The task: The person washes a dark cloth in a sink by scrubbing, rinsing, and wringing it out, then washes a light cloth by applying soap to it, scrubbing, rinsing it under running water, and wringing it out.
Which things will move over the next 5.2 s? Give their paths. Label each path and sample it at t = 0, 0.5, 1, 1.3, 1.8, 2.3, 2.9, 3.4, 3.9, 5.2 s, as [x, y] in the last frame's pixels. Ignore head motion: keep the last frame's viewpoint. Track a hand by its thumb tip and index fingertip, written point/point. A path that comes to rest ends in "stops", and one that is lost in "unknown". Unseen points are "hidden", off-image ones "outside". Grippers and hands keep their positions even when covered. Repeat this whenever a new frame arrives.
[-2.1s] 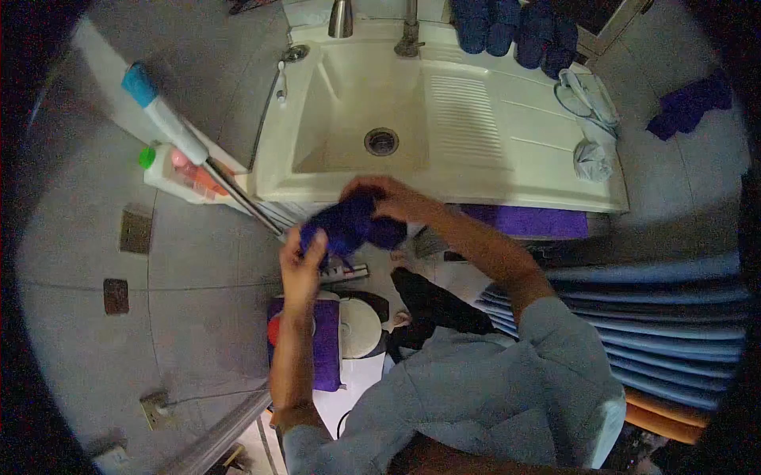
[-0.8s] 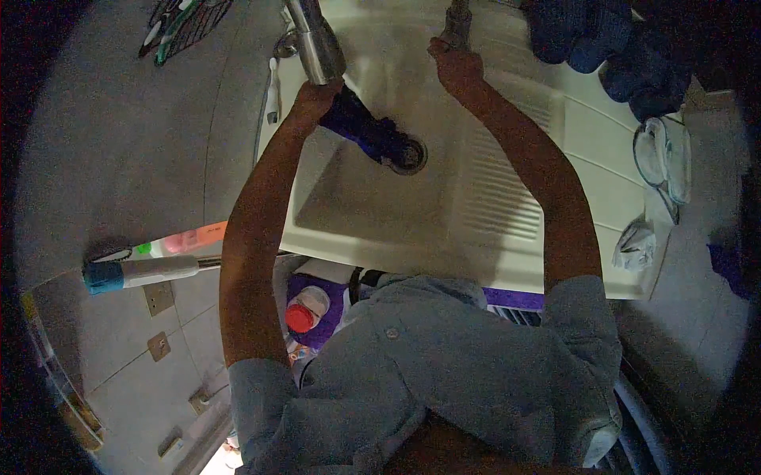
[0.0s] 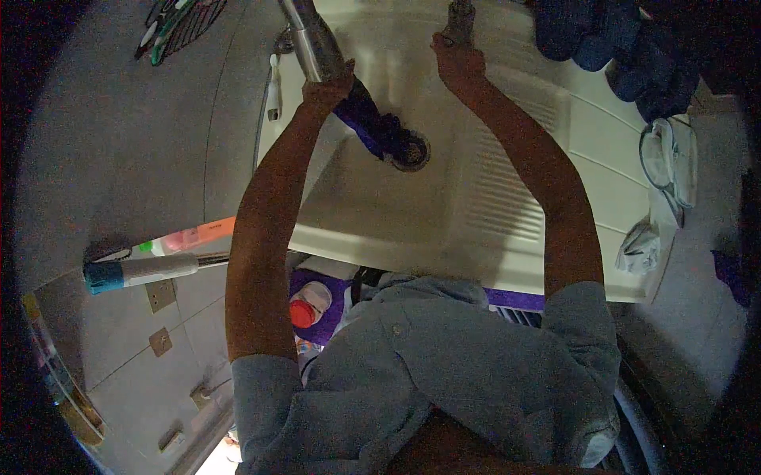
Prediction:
dark purple cloth: [373, 123] [369, 126] [356, 124] [318, 121] [356, 120] [335, 132] [348, 151] [317, 130] [331, 121] [356, 94]
left hand: [326, 67]/[340, 63] [347, 88]/[346, 81] [335, 94]/[334, 88] [259, 88]/[269, 85] [305, 95]/[325, 88] [295, 105]/[311, 104] [322, 134]/[323, 125] [274, 117]/[292, 122] [332, 110]/[323, 105] [345, 125]/[334, 117]
right hand: [441, 56]/[441, 37] [321, 80]/[333, 49] [342, 80]/[338, 75] [329, 100]/[330, 102] [299, 106]/[307, 93] [342, 101]/[347, 91] [315, 142]/[308, 123] [340, 114]/[339, 111] [315, 145]/[315, 128] [364, 74]/[368, 55]

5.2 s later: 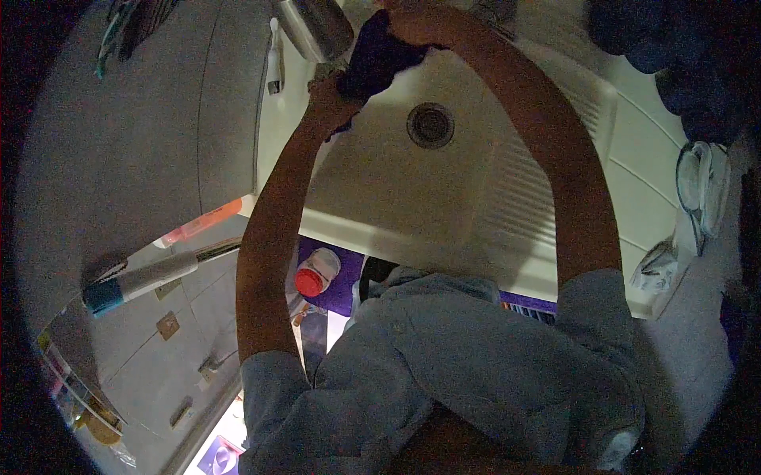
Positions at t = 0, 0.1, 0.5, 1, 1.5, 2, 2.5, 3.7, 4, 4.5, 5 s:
dark purple cloth: [376, 59] [385, 55] [396, 54] [351, 107] [350, 117] [303, 83] [368, 72] [321, 81] [351, 83] [359, 74] [335, 101]
left hand: [361, 95]/[349, 85] [352, 90]/[344, 82] [313, 91]/[310, 88] [303, 73]/[325, 65] [339, 97]/[330, 83] [192, 99]/[250, 61] [321, 70]/[348, 61] [287, 107]/[285, 77] [300, 75]/[336, 59] [328, 50]/[363, 45] [327, 66]/[350, 55]
right hand: [386, 38]/[392, 16] [393, 31]/[397, 6] outside [317, 73]/[330, 55] [327, 76]/[337, 69] [369, 92]/[373, 82] [326, 115]/[322, 86] [360, 99]/[362, 84] [323, 133]/[317, 101] [326, 60]/[338, 39] [330, 118]/[324, 86]

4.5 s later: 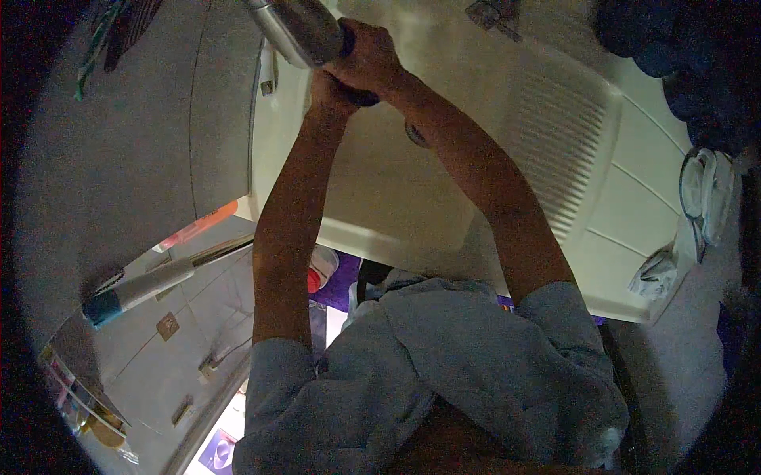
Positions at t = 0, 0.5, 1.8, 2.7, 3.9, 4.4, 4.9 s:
dark purple cloth: [354, 74] [330, 102] [347, 96] [415, 108] [420, 136] [436, 147] [396, 108]
left hand: [323, 48]/[359, 43] [321, 65]/[345, 53] [314, 96]/[356, 83] [372, 91]/[404, 82] [449, 163]/[450, 152] [470, 191]/[474, 179] [400, 113]/[391, 100]
right hand: [319, 60]/[332, 38] [325, 120]/[318, 88] [343, 99]/[332, 76] [433, 61]/[412, 58] [399, 105]/[391, 113] [394, 130]/[400, 132] [401, 81]/[387, 90]

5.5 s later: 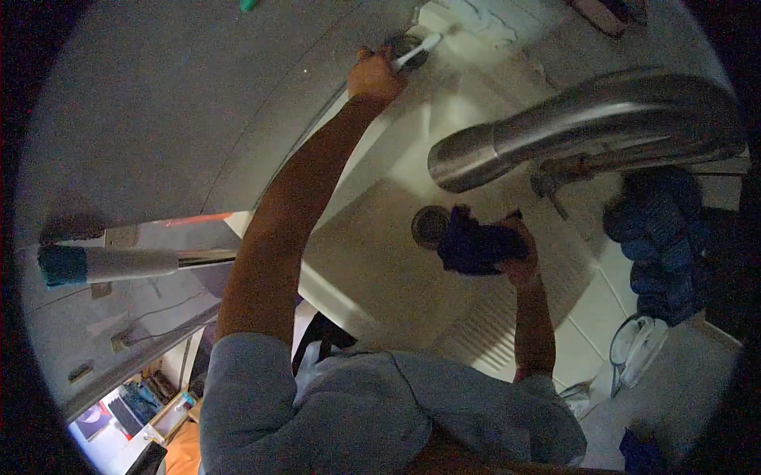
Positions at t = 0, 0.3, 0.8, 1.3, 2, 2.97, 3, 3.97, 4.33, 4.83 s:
dark purple cloth: [479, 243] [501, 247] [492, 210] [230, 141] [283, 223] [424, 105] [421, 97] [370, 83] [432, 87] [489, 247]
white toothbrush: [407, 57] [410, 34] [408, 146] [367, 244] [373, 240] [361, 231] [363, 230] [347, 205] [341, 88] [346, 70]
round metal drain cover: [407, 51] [402, 52] [406, 157] [356, 236] hidden [359, 233] [357, 230] [345, 210] [372, 104] [379, 81]
left hand: [395, 73]/[378, 61] [406, 55]/[391, 45] [403, 159]/[400, 143] [355, 248]/[359, 228] [359, 246]/[359, 229] [360, 245]/[353, 229] [359, 244]/[352, 228] [342, 218]/[340, 203] [359, 112]/[352, 113] [357, 90]/[333, 77]
right hand: [489, 269]/[499, 227] [545, 252]/[544, 230] [521, 230]/[535, 187] [236, 181]/[225, 150] [286, 234]/[268, 226] [416, 59]/[418, 59] [418, 43]/[414, 45] [379, 71]/[392, 49] [439, 98]/[460, 80] [492, 265]/[504, 227]

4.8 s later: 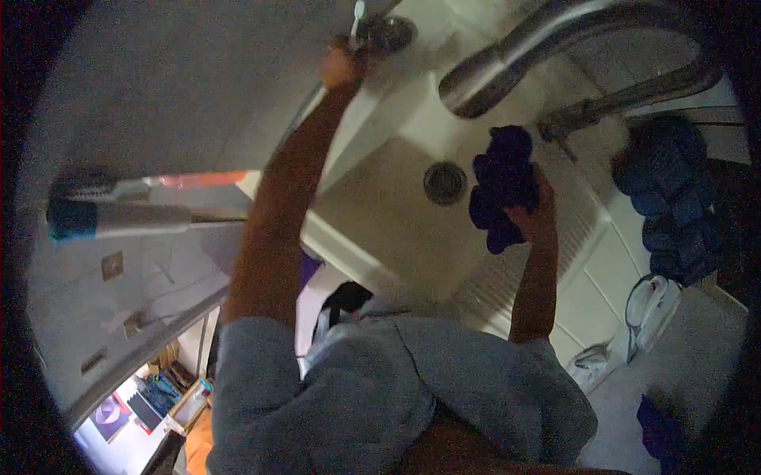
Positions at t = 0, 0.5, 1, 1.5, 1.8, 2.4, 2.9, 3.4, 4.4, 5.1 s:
dark purple cloth: [503, 188] [351, 226] [445, 285] [417, 270] [442, 279] [430, 273] [486, 259] [485, 261] [487, 141] [381, 247]
white toothbrush: [356, 30] [346, 68] [312, 105] stops
left hand: [367, 48]/[343, 38] [331, 94]/[331, 80] [390, 230]/[392, 207] [410, 261]/[425, 249] [421, 245]/[441, 245] [424, 229]/[463, 230] [496, 273]/[504, 277] [477, 323]/[510, 310] [487, 204]/[498, 199] [381, 254]/[388, 239]
right hand: [507, 205]/[517, 169] [347, 267]/[334, 247] [457, 294]/[469, 278] [458, 261]/[452, 239] [488, 260]/[460, 240] [422, 320]/[438, 310] [520, 240]/[499, 222] [463, 222]/[466, 239] [484, 125]/[479, 114] [460, 228]/[458, 208]

